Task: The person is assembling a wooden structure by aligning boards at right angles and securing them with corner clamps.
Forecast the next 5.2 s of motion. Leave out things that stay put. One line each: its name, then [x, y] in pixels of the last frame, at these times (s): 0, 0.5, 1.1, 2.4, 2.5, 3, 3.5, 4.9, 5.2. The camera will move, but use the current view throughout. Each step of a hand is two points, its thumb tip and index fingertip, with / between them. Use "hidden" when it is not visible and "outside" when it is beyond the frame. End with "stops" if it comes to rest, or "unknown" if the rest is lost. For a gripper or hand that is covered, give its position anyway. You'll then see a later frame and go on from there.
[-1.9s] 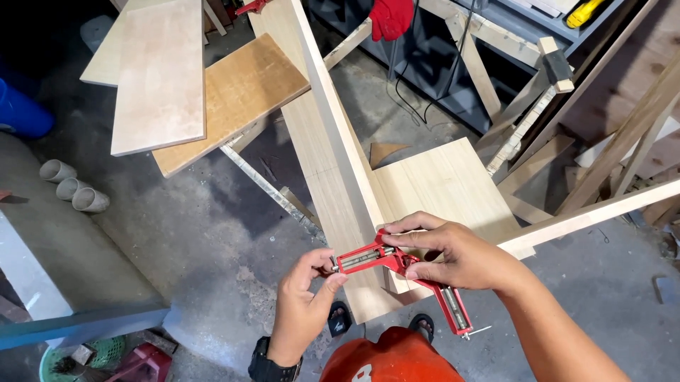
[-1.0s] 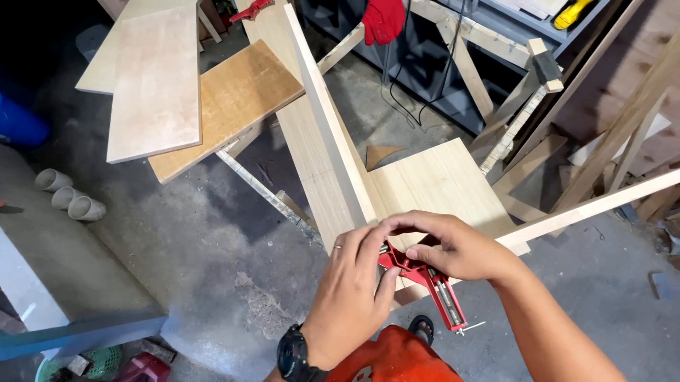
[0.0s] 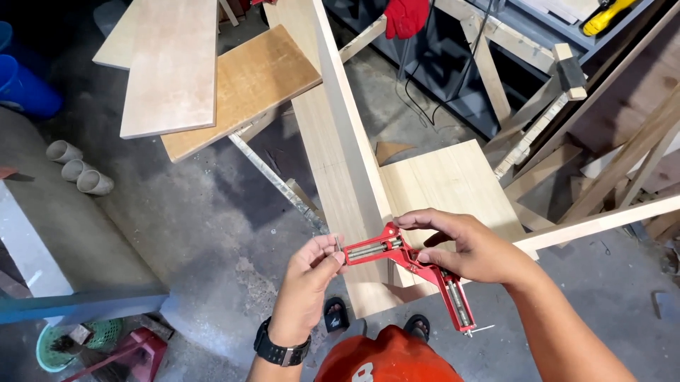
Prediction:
red corner clamp: [410, 258] [410, 258] [424, 267] [418, 268] [418, 268] [419, 266] [424, 270] [425, 271] [420, 265]
tan plywood panel: [595, 225] [595, 225] [595, 225] [598, 224] [599, 222] [574, 229] stops
left hand: [340, 254]/[343, 238] [339, 256]/[343, 234] [432, 303]/[420, 241] [410, 288]/[412, 248] [410, 288]/[413, 247] [425, 289]/[411, 245] [411, 281]/[412, 260] [411, 284]/[416, 250] [397, 293]/[419, 227]
right hand: [419, 257]/[399, 222] [419, 257]/[399, 221] [450, 233]/[439, 209] [459, 272]/[455, 261] [460, 272]/[455, 261] [499, 310]/[502, 290] [456, 331]/[475, 319] [448, 330]/[472, 315] [463, 350]/[470, 336]

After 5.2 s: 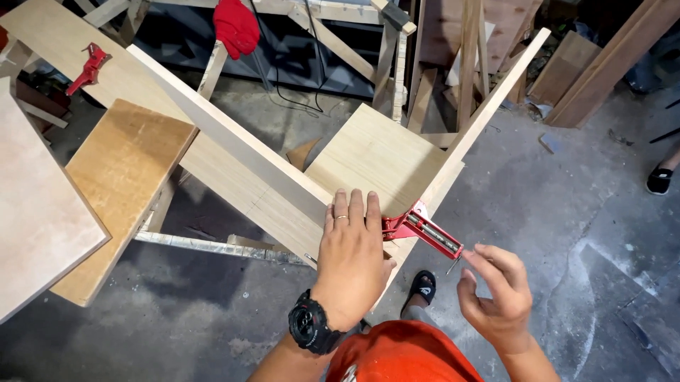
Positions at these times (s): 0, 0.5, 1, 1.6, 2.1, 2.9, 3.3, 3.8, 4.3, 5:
left hand: [392, 263]/[374, 196] [401, 252]/[373, 221] [399, 266]/[376, 207] [388, 265]/[382, 208] [380, 251]/[375, 222] [379, 252]/[370, 224] [379, 248]/[384, 225] [409, 238]/[389, 235] [412, 238]/[393, 236] [408, 227]/[385, 230]
right hand: [471, 268]/[470, 253] [442, 272]/[463, 258] [464, 243]/[451, 236] [447, 206]/[431, 201] [480, 237]/[476, 223] [446, 195]/[445, 192] [456, 237]/[438, 226] [455, 257]/[443, 236] [409, 214]/[419, 203] [402, 227]/[409, 218]

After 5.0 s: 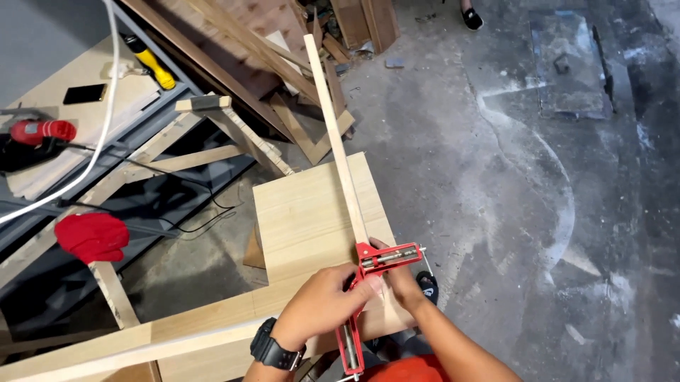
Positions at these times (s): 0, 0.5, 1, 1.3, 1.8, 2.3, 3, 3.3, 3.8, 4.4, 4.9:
red corner clamp: [363, 276] [359, 292] stops
tan plywood panel: [338, 149] [323, 157] [317, 157] [317, 158] [321, 163] [327, 151] [340, 149] [343, 147] [345, 148] [344, 143] [344, 143]
left hand: [377, 279]/[366, 294] [384, 242]/[364, 274] [374, 245]/[362, 263] [372, 243]/[365, 262] [375, 229]/[367, 253] [369, 225]/[365, 224] [375, 219]/[361, 239] [374, 224]/[370, 239] [371, 232]/[359, 238] [373, 230]/[359, 240] [375, 226]/[362, 238]
right hand: [373, 253]/[370, 236] [387, 307]/[384, 273] [373, 306]/[381, 264] [372, 306]/[380, 264] [364, 311]/[366, 294] [366, 304]/[385, 268] [385, 316]/[383, 294] [385, 307]/[384, 285] [378, 298]/[378, 283] [384, 294]/[380, 288] [385, 294]/[381, 288]

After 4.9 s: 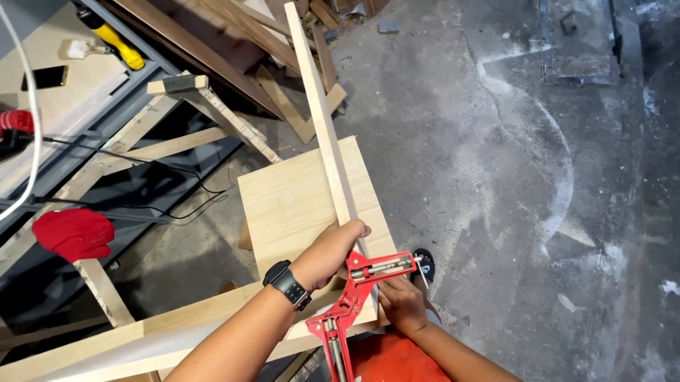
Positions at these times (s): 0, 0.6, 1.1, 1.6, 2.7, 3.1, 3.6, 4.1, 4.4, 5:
red corner clamp: [352, 299] [352, 299] [352, 299] [352, 299] [352, 286] [358, 291] [358, 295] [356, 296] [364, 280] [350, 299]
long pale plywood panel: [159, 348] [159, 348] [159, 348] [159, 348] [164, 352] [168, 357] [168, 359] [168, 356] [185, 356] [185, 356]
tan plywood panel: [327, 138] [325, 134] [325, 134] [325, 134] [335, 130] [339, 130] [337, 132] [337, 133] [324, 143] [324, 143]
left hand: [366, 228]/[351, 243] [366, 229]/[349, 241] [365, 233]/[347, 243] [367, 226]/[359, 241] [304, 329]/[300, 321] [311, 333]/[306, 327] [311, 334]/[308, 323] [310, 337]/[309, 322] [277, 381]/[287, 378] [367, 359]/[375, 361]
right hand: [380, 287]/[375, 281] [380, 289]/[376, 277] [380, 291]/[376, 273] [378, 292]/[376, 274] [377, 291]/[383, 296] [382, 291]/[383, 289] [382, 290]/[387, 296] [383, 290]/[388, 301] [435, 262]/[429, 245] [424, 290]/[405, 264]

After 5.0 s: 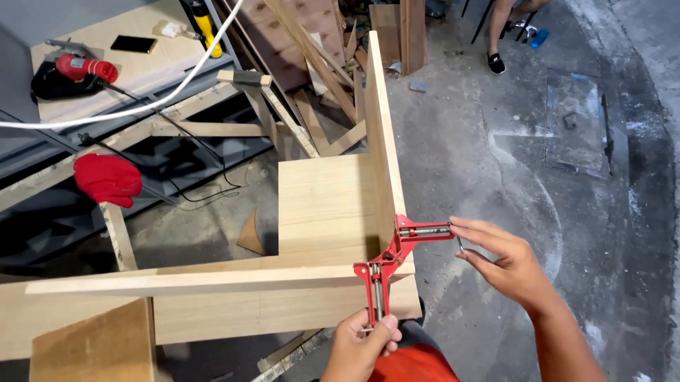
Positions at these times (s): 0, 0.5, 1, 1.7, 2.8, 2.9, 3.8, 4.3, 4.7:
red corner clamp: [392, 256] [393, 253] [393, 256] [394, 258] [403, 246] [401, 245] [390, 257] stops
left hand: [392, 318]/[397, 324] [388, 312]/[397, 319] [391, 314]/[391, 314] [379, 325]/[378, 314] [434, 267]/[388, 227] [428, 263]/[388, 237] [360, 262]/[353, 246] outside [387, 380]/[379, 377]
right hand: [460, 256]/[450, 229] [457, 259]/[453, 234] [460, 252]/[457, 231] [484, 234]/[468, 214] [390, 293]/[390, 268] [387, 296]/[391, 275] [411, 303]/[407, 290] [417, 299]/[414, 270] [398, 328]/[393, 320]

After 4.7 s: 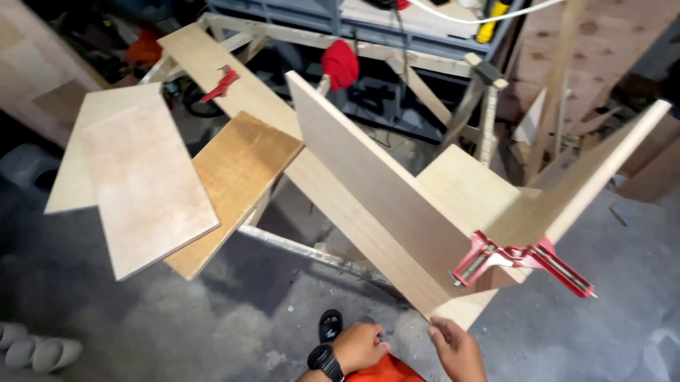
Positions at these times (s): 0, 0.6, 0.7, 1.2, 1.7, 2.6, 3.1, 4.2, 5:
pinkish-white plywood board: [149, 186] [149, 186] [153, 181] [154, 185] [141, 135] [280, 32] [351, 88] [364, 134] [323, 82]
left hand: [390, 345]/[383, 339] [207, 252]/[208, 248] [151, 242]/[138, 241] [101, 227]/[105, 243] [120, 159]/[123, 149] [323, 85]/[319, 78] [408, 129]/[402, 123] [376, 132]/[384, 124] [247, 99]/[255, 98]
right hand: [430, 329]/[429, 322] [303, 276]/[304, 272] [263, 253]/[266, 251] [218, 220]/[226, 215] [164, 190]/[182, 178] [337, 129]/[342, 109] [438, 165]/[446, 150] [441, 201]/[452, 198] [397, 103]/[413, 99]

